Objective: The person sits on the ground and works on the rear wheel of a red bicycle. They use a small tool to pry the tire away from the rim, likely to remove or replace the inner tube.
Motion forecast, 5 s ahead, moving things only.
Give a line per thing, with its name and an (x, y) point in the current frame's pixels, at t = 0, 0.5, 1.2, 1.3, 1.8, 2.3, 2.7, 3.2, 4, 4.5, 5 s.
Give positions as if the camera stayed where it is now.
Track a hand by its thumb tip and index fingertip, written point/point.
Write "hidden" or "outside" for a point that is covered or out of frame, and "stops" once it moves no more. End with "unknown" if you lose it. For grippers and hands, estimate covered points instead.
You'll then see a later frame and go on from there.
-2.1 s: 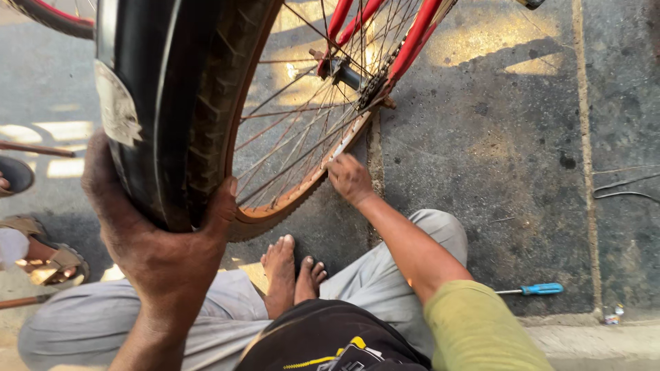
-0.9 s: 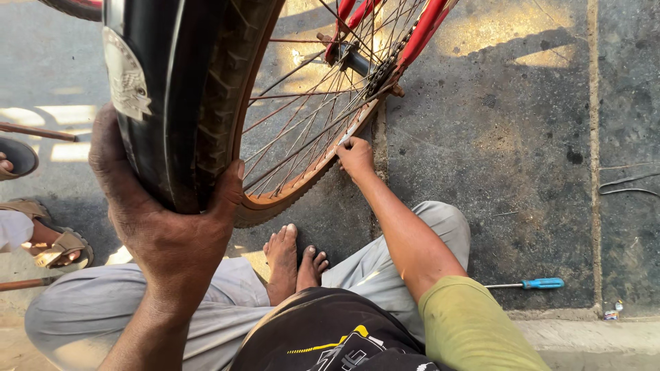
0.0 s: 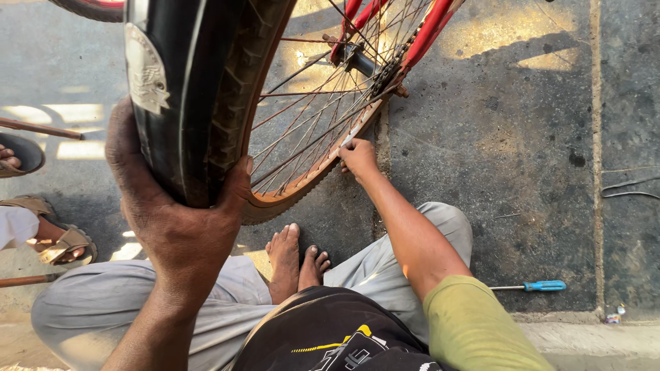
small whitish tool: (346, 142) (336, 155) (332, 158) (332, 156) (328, 160) (328, 163) (336, 162) (345, 159) (335, 153) (330, 156) (334, 152)
left hand: (251, 163)/(131, 116) (249, 159)/(135, 112) (248, 156)/(138, 107) (246, 158)/(137, 109) (246, 156)/(132, 107) (248, 157)/(144, 109) (232, 182)/(119, 103) (229, 188)/(112, 133) (244, 170)/(129, 121) (245, 169)/(135, 118) (238, 177)/(128, 138)
right hand: (339, 149)/(341, 154) (331, 161)/(331, 162) (324, 165)/(325, 167) (326, 160)/(328, 162) (326, 161)/(328, 163) (320, 163)/(320, 167) (310, 191)/(306, 185) (340, 158)/(343, 158) (333, 153)/(333, 156) (329, 164)/(328, 159) (333, 155)/(331, 153)

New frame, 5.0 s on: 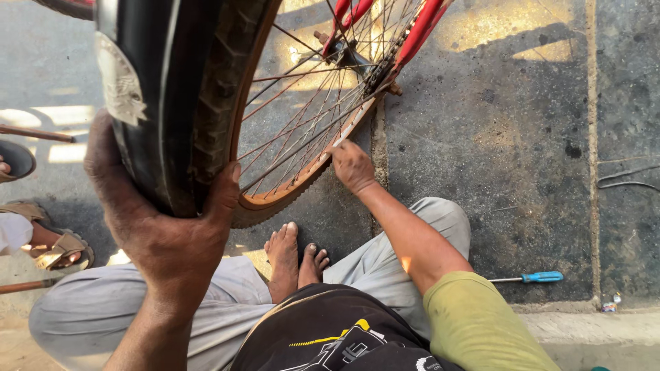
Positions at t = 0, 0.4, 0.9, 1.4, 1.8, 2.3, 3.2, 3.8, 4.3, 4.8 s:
left hand: (233, 179)/(119, 142) (234, 178)/(114, 136) (237, 180)/(119, 130) (235, 179)/(119, 132) (238, 174)/(118, 129) (236, 173)/(122, 135) (235, 177)/(118, 130) (239, 171)/(121, 127) (236, 170)/(120, 126) (237, 165)/(122, 124)

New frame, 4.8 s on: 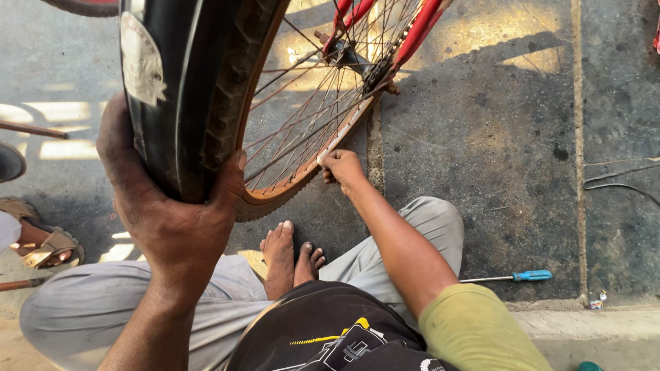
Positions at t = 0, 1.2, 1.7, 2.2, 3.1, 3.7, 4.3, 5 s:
red bicycle with black mudguard: (265, 86) (263, 83) (267, 84) (253, 77) (267, 78) (272, 70) stops
small whitish tool: (324, 159) (318, 163) (318, 167) (328, 159) (345, 147) (346, 128) (342, 135) (346, 142)
left hand: (241, 160)/(131, 116) (242, 154)/(131, 103) (241, 150)/(135, 109) (226, 180)/(104, 108) (238, 169)/(124, 117) (239, 164)/(132, 122) (244, 158)/(145, 116) (247, 154)/(143, 103)
right hand: (321, 158)/(324, 162) (315, 161)/(317, 165) (317, 162)/(316, 163) (292, 202)/(292, 195) (346, 146)/(348, 140) (339, 131)/(341, 136) (338, 136)/(339, 137) (343, 134)/(344, 134)

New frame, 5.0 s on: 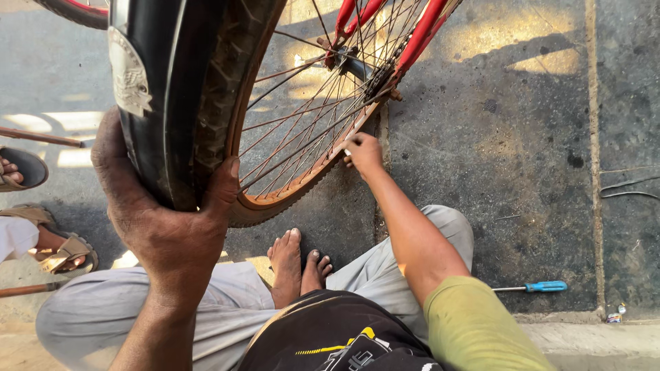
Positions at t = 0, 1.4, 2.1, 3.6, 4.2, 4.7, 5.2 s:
small whitish tool: (348, 151) (341, 145) (340, 150) (351, 143) (347, 138) (357, 126) (345, 140)
left hand: (235, 175)/(126, 129) (229, 186)/(116, 148) (229, 185)/(116, 148) (229, 189)/(111, 147) (226, 183)/(115, 142) (219, 188)/(111, 153) (221, 186)/(111, 149)
right hand: (345, 144)/(345, 144) (341, 150)/(342, 148) (344, 156)/(338, 157) (353, 148)/(353, 145) (344, 148)/(343, 144) (353, 130)/(355, 130) (340, 144)/(343, 141)

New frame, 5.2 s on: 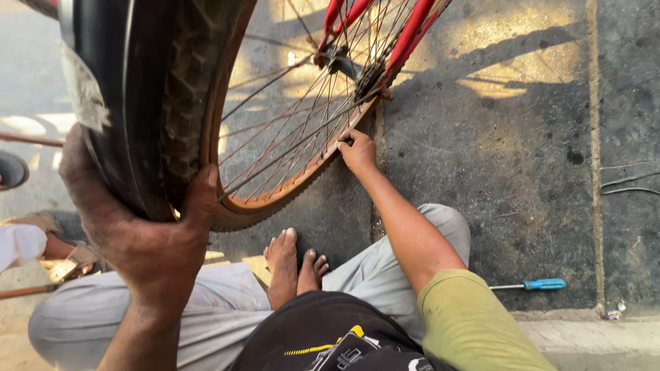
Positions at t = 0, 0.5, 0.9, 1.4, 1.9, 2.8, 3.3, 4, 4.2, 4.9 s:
small whitish tool: (343, 140) (338, 146) (342, 142) (345, 140) (343, 140) (344, 141) (340, 144) (337, 145) (334, 147) (327, 157)
left hand: (212, 184)/(101, 147) (216, 181)/(109, 142) (216, 181)/(110, 143) (219, 179)/(111, 141) (220, 180)/(108, 141) (219, 177)/(116, 140) (219, 174)/(114, 135) (218, 170)/(111, 131) (216, 169)/(109, 129) (216, 164)/(109, 124)
right hand: (339, 143)/(342, 141) (335, 151)/(336, 147) (338, 145)/(339, 143) (342, 143)/(344, 143) (338, 146)/(341, 146) (337, 147)/(341, 146) (334, 151)/(336, 152) (327, 150)/(330, 154) (328, 155)/(329, 154) (323, 161)/(323, 160)

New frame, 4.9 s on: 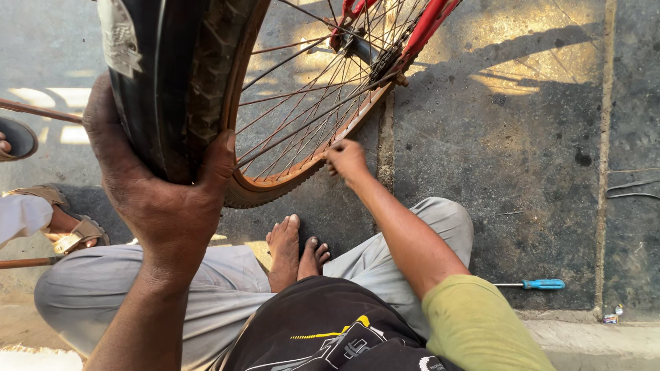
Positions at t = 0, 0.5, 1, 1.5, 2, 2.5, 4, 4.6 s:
right hand: (328, 153)/(328, 152) (321, 155)/(320, 156) (325, 152)/(326, 153) (317, 158)/(319, 160) (335, 142)/(337, 147) (326, 151)/(329, 151) (324, 166)/(322, 163) (332, 158)/(331, 152)

